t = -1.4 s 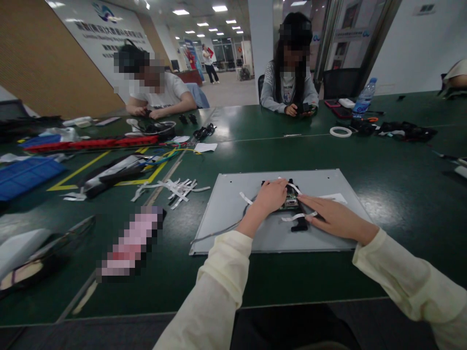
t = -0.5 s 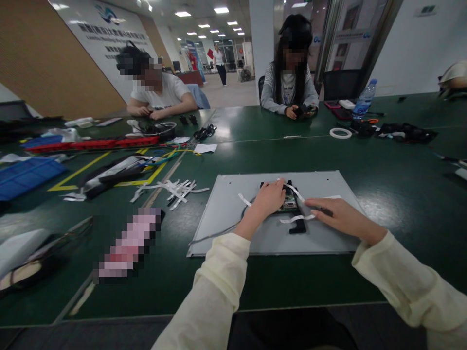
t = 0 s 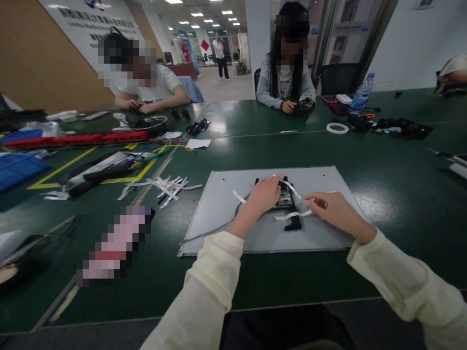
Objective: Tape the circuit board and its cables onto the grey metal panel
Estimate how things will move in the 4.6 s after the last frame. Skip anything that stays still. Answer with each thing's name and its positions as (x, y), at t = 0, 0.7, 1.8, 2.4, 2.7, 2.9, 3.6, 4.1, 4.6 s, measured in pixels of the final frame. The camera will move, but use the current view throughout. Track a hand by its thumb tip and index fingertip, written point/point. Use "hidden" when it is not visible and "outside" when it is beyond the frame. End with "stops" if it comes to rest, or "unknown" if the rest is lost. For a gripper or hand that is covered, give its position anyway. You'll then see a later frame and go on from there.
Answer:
white tape strip: (240, 197) (240, 197) (240, 197) (240, 197) (240, 197) (240, 197) (240, 197) (240, 197) (245, 205)
left hand: (279, 186)/(282, 175) (293, 181)/(296, 179) (292, 208)/(290, 219) (289, 211)/(285, 224) (287, 214)/(282, 218) (288, 215)/(282, 219) (277, 220)/(267, 221) (233, 185)/(232, 186) (235, 194)/(235, 193)
right hand: (307, 204)/(305, 203) (311, 202)/(305, 198) (307, 209)/(307, 214) (303, 210)/(309, 218) (301, 212)/(306, 217) (301, 214)/(306, 217) (314, 210)/(317, 211) (314, 206)/(314, 204) (302, 208)/(293, 200)

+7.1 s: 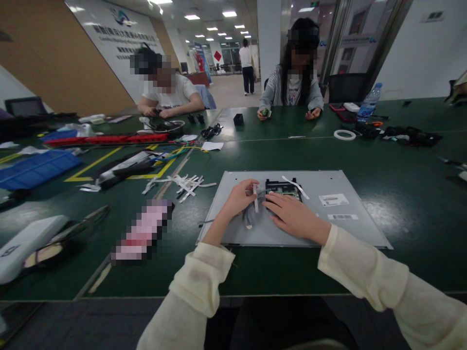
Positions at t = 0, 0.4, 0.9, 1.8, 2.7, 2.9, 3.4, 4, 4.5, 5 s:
grey metal panel: (288, 205) (288, 205) (288, 205) (288, 205) (288, 205) (288, 205) (288, 205) (294, 203) (344, 190) (382, 188)
green circuit board on black bracket with cables: (283, 193) (283, 193) (283, 193) (283, 193) (283, 193) (283, 193) (283, 193) (283, 193) (326, 178) (371, 178)
white tape strip: (305, 214) (305, 214) (305, 214) (305, 214) (305, 214) (305, 214) (305, 214) (305, 214) (336, 193) (372, 196)
white tape strip: (256, 198) (256, 197) (255, 197) (255, 195) (255, 199) (255, 199) (255, 198) (259, 194) (303, 168) (347, 164)
white tape strip: (296, 186) (296, 186) (296, 186) (296, 186) (296, 186) (296, 186) (296, 186) (296, 186) (345, 174) (393, 179)
left hand: (255, 196)/(260, 185) (257, 197)/(258, 180) (255, 206)/(254, 182) (247, 205)/(253, 185) (247, 203)/(260, 189) (253, 200)/(260, 189) (257, 205)/(260, 188) (235, 181)/(237, 172) (240, 183)/(242, 176) (245, 186)/(246, 177)
right hand: (272, 216)/(263, 205) (272, 217)/(264, 205) (272, 217)/(264, 204) (260, 235)/(252, 214) (261, 236)/(252, 218) (260, 236)/(253, 217) (263, 233)/(254, 224) (265, 238)/(251, 226) (293, 191)/(288, 181) (327, 175)/(326, 169)

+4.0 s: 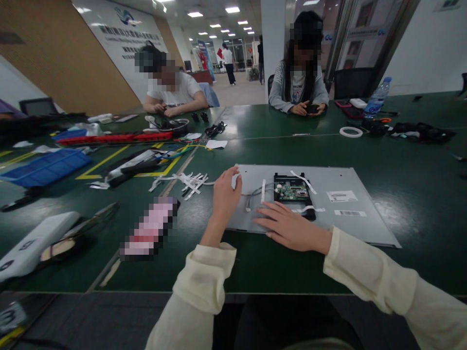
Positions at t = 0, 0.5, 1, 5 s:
grey metal panel: (299, 200) (350, 188) (390, 187) (418, 189)
green circuit board on black bracket with cables: (293, 193) (333, 176) (379, 176) (354, 156)
white tape strip: (310, 207) (342, 191) (380, 194) (355, 174)
white tape strip: (263, 192) (308, 166) (354, 161) (325, 142)
white tape strip: (305, 180) (352, 172) (402, 177) (368, 145)
left hand: (239, 178)/(241, 169) (244, 181)/(246, 173) (250, 183)/(250, 174) (251, 186)/(254, 176)
right hand: (270, 236)/(255, 223) (298, 189)/(292, 179) (333, 173)/(331, 167) (371, 159)/(374, 161)

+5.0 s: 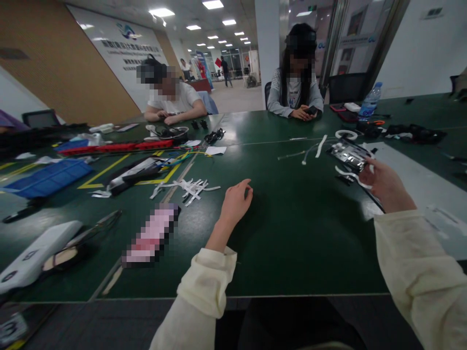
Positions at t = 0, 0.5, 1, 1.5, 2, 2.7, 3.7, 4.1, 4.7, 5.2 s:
grey metal panel: (416, 190) (416, 190) (416, 190) (416, 190) (416, 190) (416, 190) (403, 187) (392, 186) (355, 205) (320, 211)
green circuit board on black bracket with cables: (350, 158) (290, 196) (289, 196) (287, 197) (289, 197) (284, 207) (281, 212) (281, 210) (274, 194) (281, 197)
white tape strip: (351, 176) (311, 221) (305, 218) (304, 221) (308, 219) (309, 228) (305, 230) (304, 228) (302, 208) (309, 211)
white tape strip: (321, 146) (259, 198) (260, 195) (258, 194) (259, 194) (254, 213) (253, 222) (252, 220) (246, 210) (252, 210)
white tape strip: (361, 148) (301, 174) (302, 178) (300, 177) (300, 176) (294, 183) (291, 192) (292, 189) (284, 169) (292, 174)
left hand: (251, 190)/(253, 181) (252, 181)/(260, 187) (258, 188)/(261, 189) (260, 192)/(259, 186) (261, 194)/(255, 178) (259, 194)/(262, 187) (266, 202)/(261, 198) (265, 199)/(261, 195) (256, 186)/(254, 180) (262, 188)/(263, 180)
right hand: (366, 161)/(368, 163) (305, 189)/(301, 185) (303, 191)/(301, 188) (302, 191)/(300, 187) (304, 190)/(301, 185) (299, 198)/(294, 193) (353, 176)/(363, 174) (336, 181)/(346, 175) (314, 235)/(304, 217) (314, 260)/(294, 247)

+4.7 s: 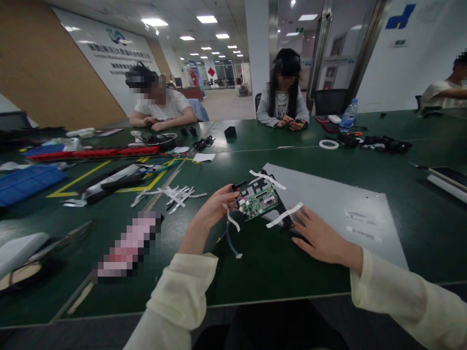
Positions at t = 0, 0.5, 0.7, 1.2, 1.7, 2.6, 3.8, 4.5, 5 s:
grey metal panel: (325, 211) (292, 216) (278, 214) stops
green circuit board on black bracket with cables: (258, 202) (265, 204) (267, 205) (284, 208) (278, 209) stops
white tape strip: (285, 215) (291, 218) (291, 218) (306, 227) (296, 225) stops
white tape strip: (231, 218) (238, 218) (240, 218) (259, 215) (254, 220) (246, 209) (246, 209) (246, 209) (247, 214)
white tape strip: (268, 178) (276, 182) (277, 185) (296, 193) (288, 196) stops
left hand: (240, 195)/(239, 188) (247, 196)/(248, 188) (250, 197)/(252, 191) (272, 197)/(272, 195) (269, 195)/(266, 188) (286, 202)/(284, 189) (287, 203)/(285, 192) (252, 186)/(254, 182) (243, 204)/(243, 204)
right hand: (295, 241)/(287, 224) (294, 265)/(276, 253) (314, 254)/(298, 249) (337, 206)/(335, 195) (324, 207)/(322, 194) (323, 208)/(322, 191) (303, 227)/(296, 208) (311, 213)/(302, 208) (265, 247)/(254, 238)

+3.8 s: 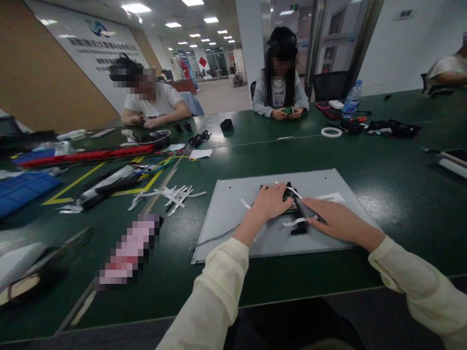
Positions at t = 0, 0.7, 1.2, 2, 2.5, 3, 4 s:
white tape strip: (246, 205) (246, 205) (250, 213) (247, 207) (251, 209) (252, 211) (256, 213)
left hand: (291, 198)/(289, 186) (252, 182)/(254, 178) (244, 201)/(244, 202) (244, 198)/(245, 191) (247, 199)/(250, 196) (248, 198)/(250, 194) (263, 206)/(267, 205)
right hand: (310, 223)/(301, 203) (317, 208)/(307, 202) (271, 248)/(258, 238) (257, 249)/(246, 237) (257, 254)/(245, 236) (257, 258)/(246, 241) (308, 218)/(305, 217)

